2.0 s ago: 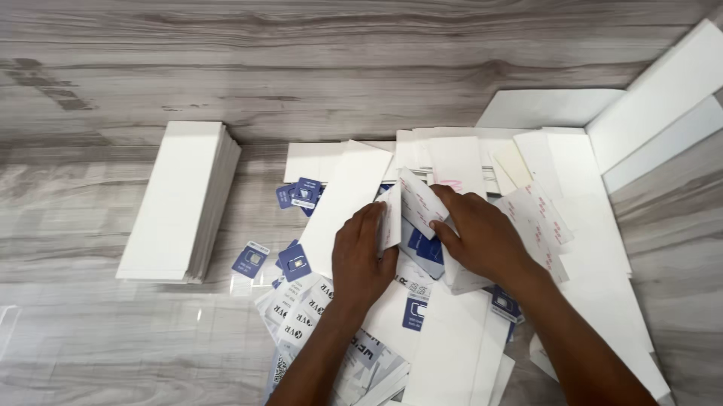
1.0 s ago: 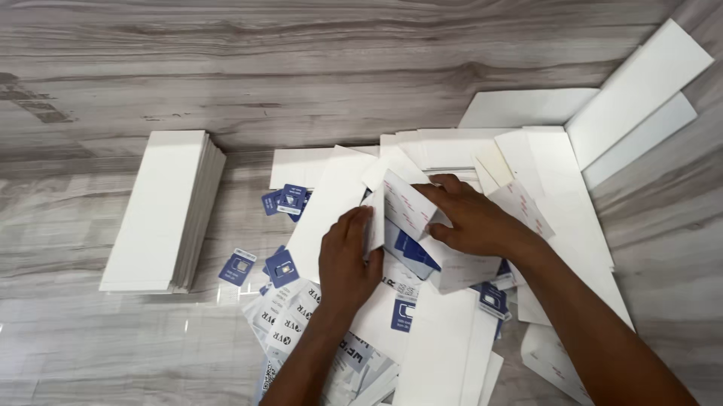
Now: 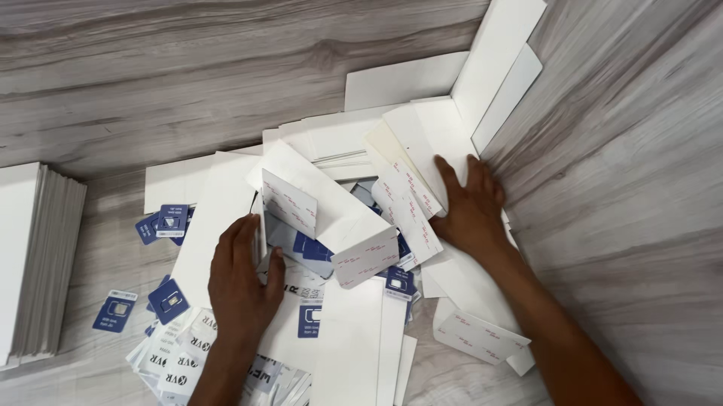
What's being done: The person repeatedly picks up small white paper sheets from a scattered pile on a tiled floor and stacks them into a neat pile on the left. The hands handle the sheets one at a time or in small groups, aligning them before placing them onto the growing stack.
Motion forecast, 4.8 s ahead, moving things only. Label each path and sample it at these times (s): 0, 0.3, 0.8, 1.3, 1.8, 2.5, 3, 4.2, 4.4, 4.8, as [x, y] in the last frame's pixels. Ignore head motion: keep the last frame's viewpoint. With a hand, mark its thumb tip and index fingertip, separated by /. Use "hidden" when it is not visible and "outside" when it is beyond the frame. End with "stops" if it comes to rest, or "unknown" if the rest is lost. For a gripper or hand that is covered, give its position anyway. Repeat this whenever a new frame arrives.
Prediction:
bunch of white paper sheets: [435, 152] [428, 149] [434, 152] [420, 150] [433, 110] [421, 101] [290, 254] [253, 286] [225, 292] [260, 252]
left hand: [275, 250]/[253, 218] [276, 247]/[257, 217] [277, 249]/[258, 217] [282, 251]/[258, 212] [281, 250]/[257, 214] [283, 252]/[254, 216] [345, 305]/[321, 253] [350, 307]/[306, 213] [346, 372]/[264, 216] [327, 302]/[271, 192]
right hand: [424, 220]/[443, 160] [414, 209]/[434, 153] [420, 211]/[454, 139] [422, 209]/[444, 150] [421, 169]/[463, 90] [396, 165]/[454, 54] [331, 267]/[294, 223] [309, 316]/[302, 224] [320, 381]/[289, 228] [281, 333]/[287, 218]

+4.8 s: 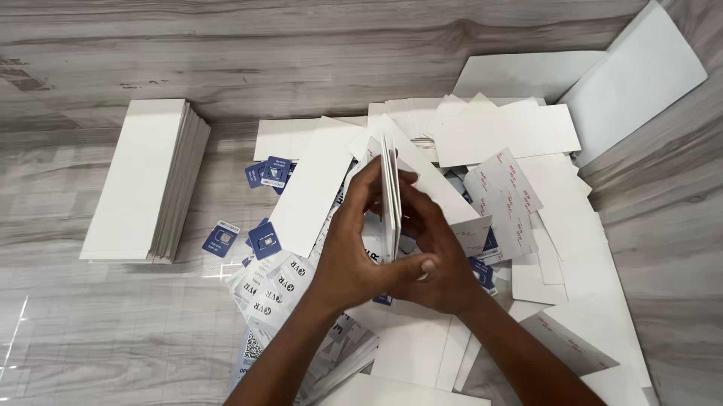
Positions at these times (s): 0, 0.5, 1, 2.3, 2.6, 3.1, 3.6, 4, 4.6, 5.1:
bunch of white paper sheets: [391, 200] [346, 199] [352, 211] [308, 251] [311, 249] [313, 253] [311, 251] [314, 222] [337, 230] [398, 243]
left hand: [433, 264]/[390, 153] [393, 235]/[330, 157] [306, 195]/[274, 134] [252, 194]/[313, 165] [254, 195]/[314, 168] [257, 196]/[315, 173] [255, 191]/[314, 167] [270, 235]/[302, 141] [370, 287]/[342, 167] [369, 251]/[370, 185]
right hand: [370, 286]/[395, 183] [385, 276]/[381, 243] [391, 286]/[391, 268] [412, 277]/[401, 278] [404, 314]/[390, 328] [393, 354]/[382, 362] [370, 327]/[366, 329] [383, 250]/[375, 234] [359, 294]/[362, 226] [359, 308]/[374, 236]

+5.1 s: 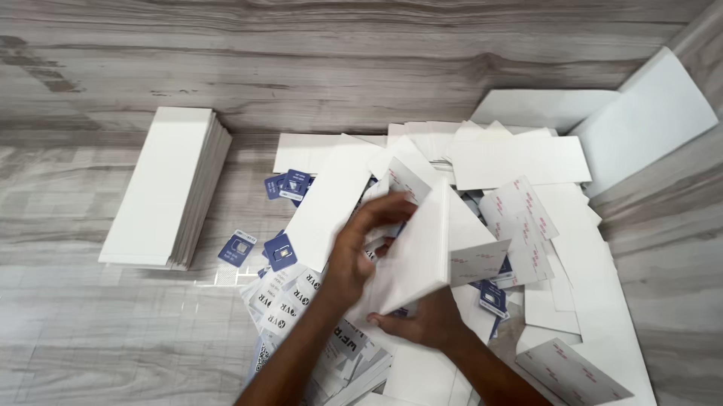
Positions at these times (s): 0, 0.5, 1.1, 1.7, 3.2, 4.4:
bunch of white paper sheets: [416, 257] [427, 240] [429, 251] [442, 258] [409, 259] [151, 159]
long white paper sheet: [329, 197] [342, 182] [374, 180] [436, 255] [404, 260] [153, 158]
left hand: [395, 265]/[395, 199] [354, 225]/[311, 180] [371, 261]/[367, 172] [391, 324]/[418, 217] [389, 338]/[402, 223] [201, 177]/[124, 162]
right hand: [373, 320]/[393, 249] [379, 318]/[392, 252] [380, 316]/[399, 246] [388, 317]/[392, 282] [381, 315]/[398, 261] [374, 289]/[372, 271]

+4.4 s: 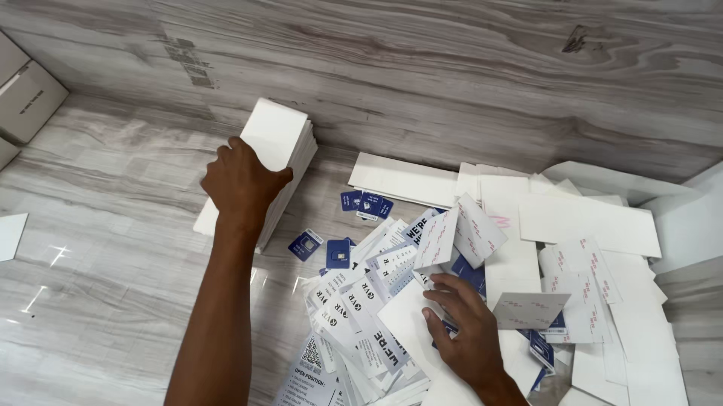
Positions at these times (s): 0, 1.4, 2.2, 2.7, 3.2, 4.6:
left hand: [293, 175]/[237, 151] [298, 172]/[243, 147] [299, 170]/[245, 143] [300, 169]/[245, 143] [347, 153]/[309, 108] [464, 274]/[466, 222]
right hand: [427, 312]/[428, 294] [428, 309]/[429, 299] [424, 312]/[425, 303] [424, 312]/[426, 304] [429, 330]/[431, 310] [607, 283]/[643, 203]

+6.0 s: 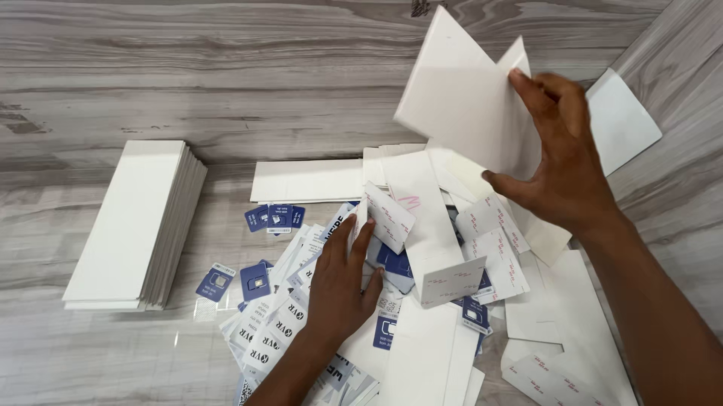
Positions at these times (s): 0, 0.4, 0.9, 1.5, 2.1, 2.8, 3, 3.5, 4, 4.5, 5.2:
bunch of white paper sheets: [474, 107] [510, 129] [407, 254] [403, 285] [401, 281] [340, 286] [341, 288] [344, 278] [341, 279] [341, 277] [358, 273]
bunch of cream and white sheets: hidden hidden [494, 200] [494, 200] [494, 200] [494, 200] [494, 200] [495, 180] [499, 182] [501, 185] [530, 207]
left hand: [379, 271]/[367, 220] [379, 271]/[363, 224] [324, 247]/[339, 230] [324, 240]/[343, 234] [324, 246]/[336, 230] [393, 331]/[369, 253] [394, 329]/[365, 251] [396, 326]/[366, 246] [393, 322]/[366, 246] [391, 321]/[364, 246] [406, 331]/[369, 249]
right hand: [484, 181]/[512, 75] [422, 227]/[500, 89] [361, 338]/[397, 219] [362, 349]/[385, 250] [371, 342]/[391, 267] [362, 351]/[378, 264] [443, 325]/[444, 292] [514, 214]/[522, 164] [507, 221]/[540, 181] [508, 228]/[556, 192] [470, 294]/[474, 213]

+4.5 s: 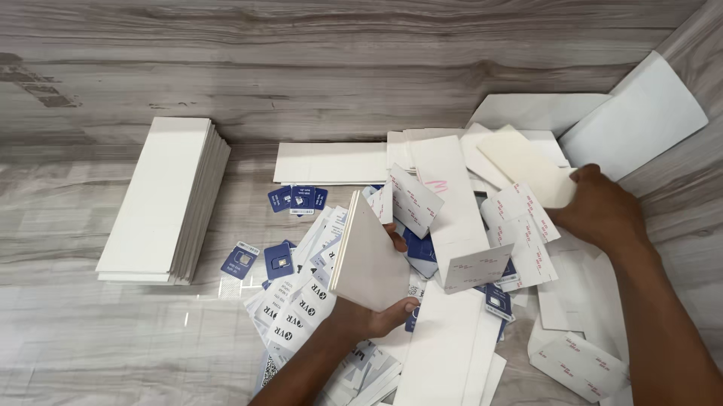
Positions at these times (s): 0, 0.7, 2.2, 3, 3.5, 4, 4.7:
bunch of white paper sheets: [368, 257] [388, 253] [428, 276] [437, 264] [417, 243] [178, 156] [160, 175]
bunch of cream and white sheets: [529, 171] [586, 185] [440, 271] [444, 252] [397, 244] [176, 159] [161, 178]
left hand: [415, 303]/[387, 228] [430, 314]/[394, 231] [452, 335]/[406, 243] [425, 363]/[401, 252] [401, 329]/[365, 240] [214, 215]/[128, 202] [199, 200]/[139, 210]
right hand: [531, 217]/[582, 182] [501, 277]/[505, 197] [414, 342]/[426, 280] [409, 348]/[417, 276] [390, 361]/[395, 306] [373, 337]/[368, 303] [374, 336]/[370, 321]

